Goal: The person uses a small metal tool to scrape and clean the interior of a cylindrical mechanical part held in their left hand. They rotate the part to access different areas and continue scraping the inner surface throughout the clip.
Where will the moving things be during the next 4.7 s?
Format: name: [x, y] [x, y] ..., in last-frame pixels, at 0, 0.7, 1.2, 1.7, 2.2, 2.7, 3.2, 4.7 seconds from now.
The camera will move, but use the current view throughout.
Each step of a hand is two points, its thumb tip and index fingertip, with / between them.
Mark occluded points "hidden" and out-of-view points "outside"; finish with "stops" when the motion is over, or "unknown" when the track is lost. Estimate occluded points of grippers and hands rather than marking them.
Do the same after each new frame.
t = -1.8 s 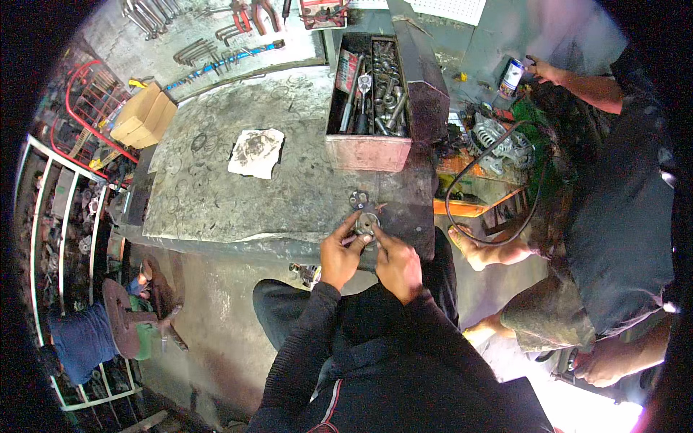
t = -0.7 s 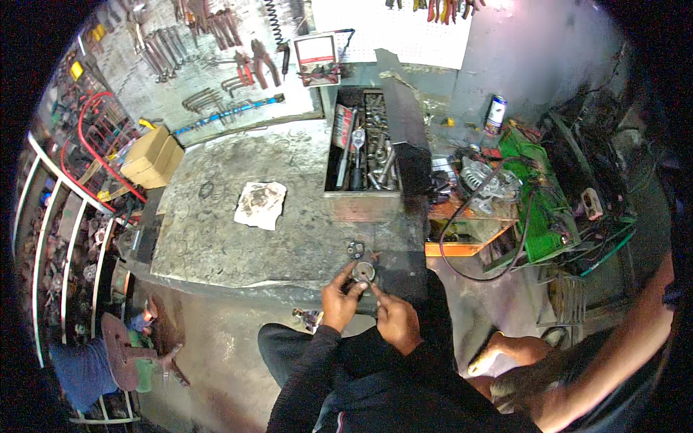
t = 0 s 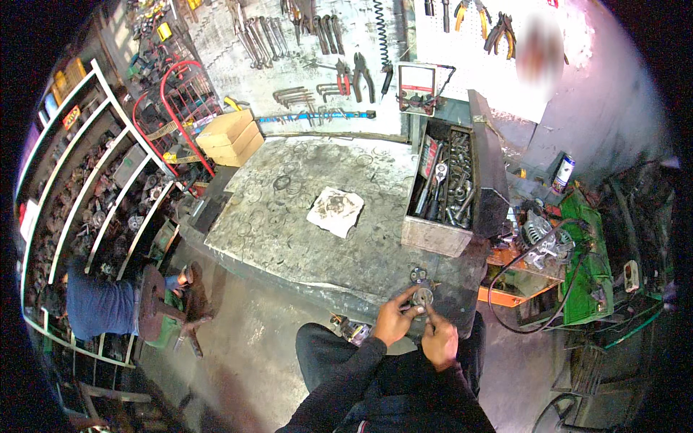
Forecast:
right hand: [427, 323]/[427, 303] [429, 324]/[429, 302] [431, 326]/[430, 304] [435, 337]/[433, 317] [432, 323]/[432, 304] [436, 328]/[434, 308] [433, 333]/[432, 313] [427, 337]/[426, 316]

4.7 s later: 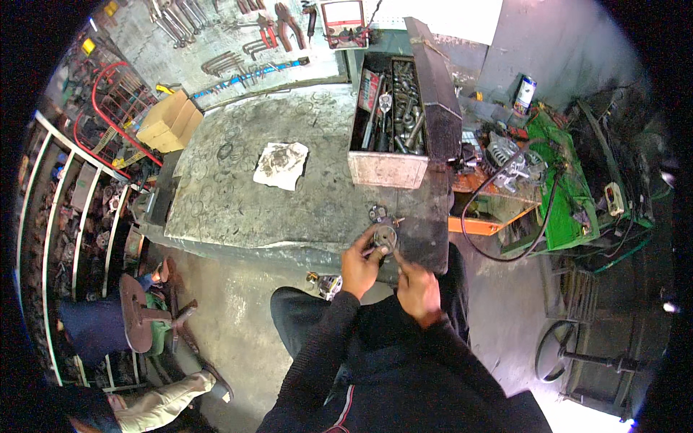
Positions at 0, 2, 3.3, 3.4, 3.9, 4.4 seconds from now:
small metal file: [393, 250] [389, 241] [386, 243] [388, 246] [387, 238] [384, 234]
right hand: [402, 276]/[396, 254] [396, 269]/[389, 247] [395, 269]/[388, 246] [397, 274]/[390, 253] [394, 266]/[387, 244] [394, 260]/[388, 239]

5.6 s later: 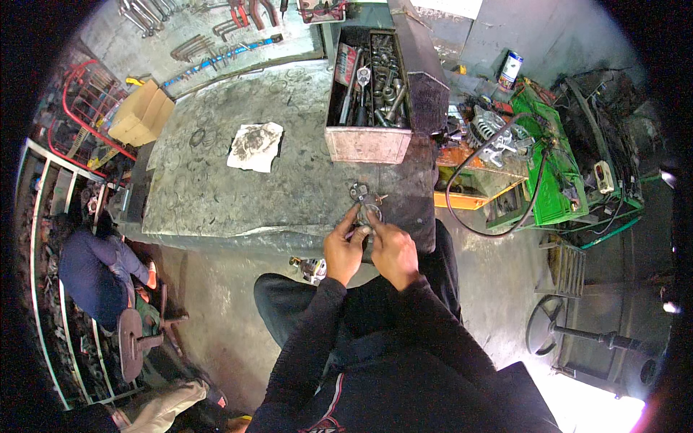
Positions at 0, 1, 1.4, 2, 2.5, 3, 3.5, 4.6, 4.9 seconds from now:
small metal file: [368, 212] [379, 224] [378, 220] [373, 218] [375, 220] [377, 226] [372, 220] stops
right hand: [380, 242]/[371, 219] [390, 253]/[379, 229] [389, 251]/[379, 224] [387, 249]/[377, 222] [385, 244]/[375, 217] [389, 254]/[379, 229] [386, 250]/[376, 224] [382, 251]/[373, 223] [380, 252]/[372, 226]

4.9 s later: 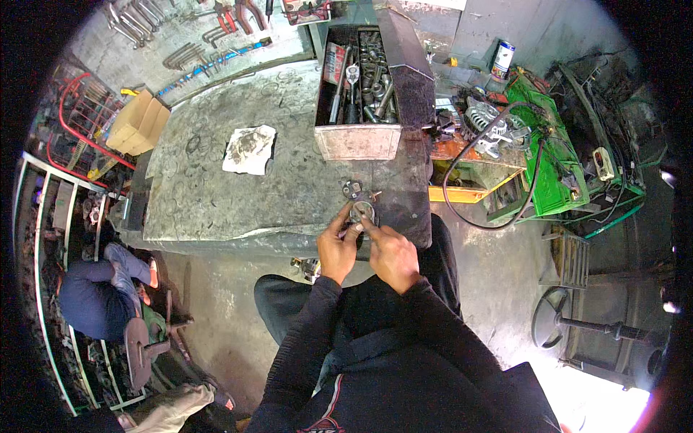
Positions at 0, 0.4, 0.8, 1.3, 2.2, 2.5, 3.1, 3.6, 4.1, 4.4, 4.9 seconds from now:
small metal file: [362, 215] [371, 229] [366, 221] [369, 228] [368, 225] [368, 225] [368, 225] [363, 213] [363, 210] [364, 209] [388, 234]
right hand: [376, 250]/[366, 223] [382, 255]/[370, 228] [376, 246]/[365, 219] [380, 253]/[369, 228] [378, 248]/[366, 223] [380, 250]/[370, 227] [378, 251]/[368, 227] [377, 242]/[366, 216] [377, 238]/[366, 213] [377, 242]/[366, 215] [403, 258]/[393, 234]

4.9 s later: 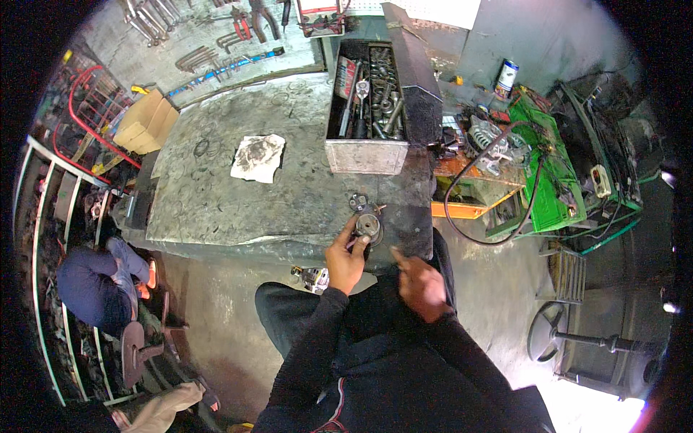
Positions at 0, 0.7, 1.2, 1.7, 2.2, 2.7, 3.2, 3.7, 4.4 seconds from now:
cylindrical metal part: [367, 226] [383, 279] [370, 282] [370, 246] [370, 234] stops
small metal file: [391, 247] [477, 272] [467, 265] [423, 268] [380, 241] [371, 241] [369, 234] [373, 240] [371, 240]
left hand: [366, 238]/[355, 216] [405, 295]/[373, 250] [392, 293]/[362, 253] [386, 260]/[369, 232] [374, 247]/[359, 223] [368, 248]/[359, 230] stops
right hand: [405, 270]/[395, 247] [478, 289]/[478, 270] [470, 283]/[470, 264] [427, 288]/[427, 269] [392, 264]/[387, 244] [387, 270]/[376, 245] [385, 264]/[373, 238] [386, 268]/[376, 243] [386, 272]/[377, 247]

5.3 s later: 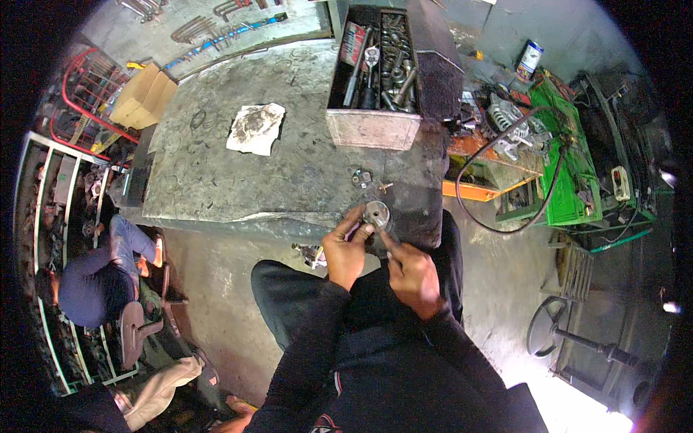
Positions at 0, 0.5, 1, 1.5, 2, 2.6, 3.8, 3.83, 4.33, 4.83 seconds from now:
small metal file: [380, 228] [374, 218] [375, 219] [382, 228] [376, 220] [386, 227] [383, 221] [378, 215] [387, 228] [374, 207]
right hand: [390, 258]/[381, 230] [386, 250]/[376, 222] [386, 246]/[379, 221] [389, 255]/[381, 229] [388, 251]/[380, 225] [395, 253]/[385, 226] [394, 247]/[383, 222] [393, 243]/[381, 217] [400, 257]/[390, 232] [391, 245]/[380, 213]

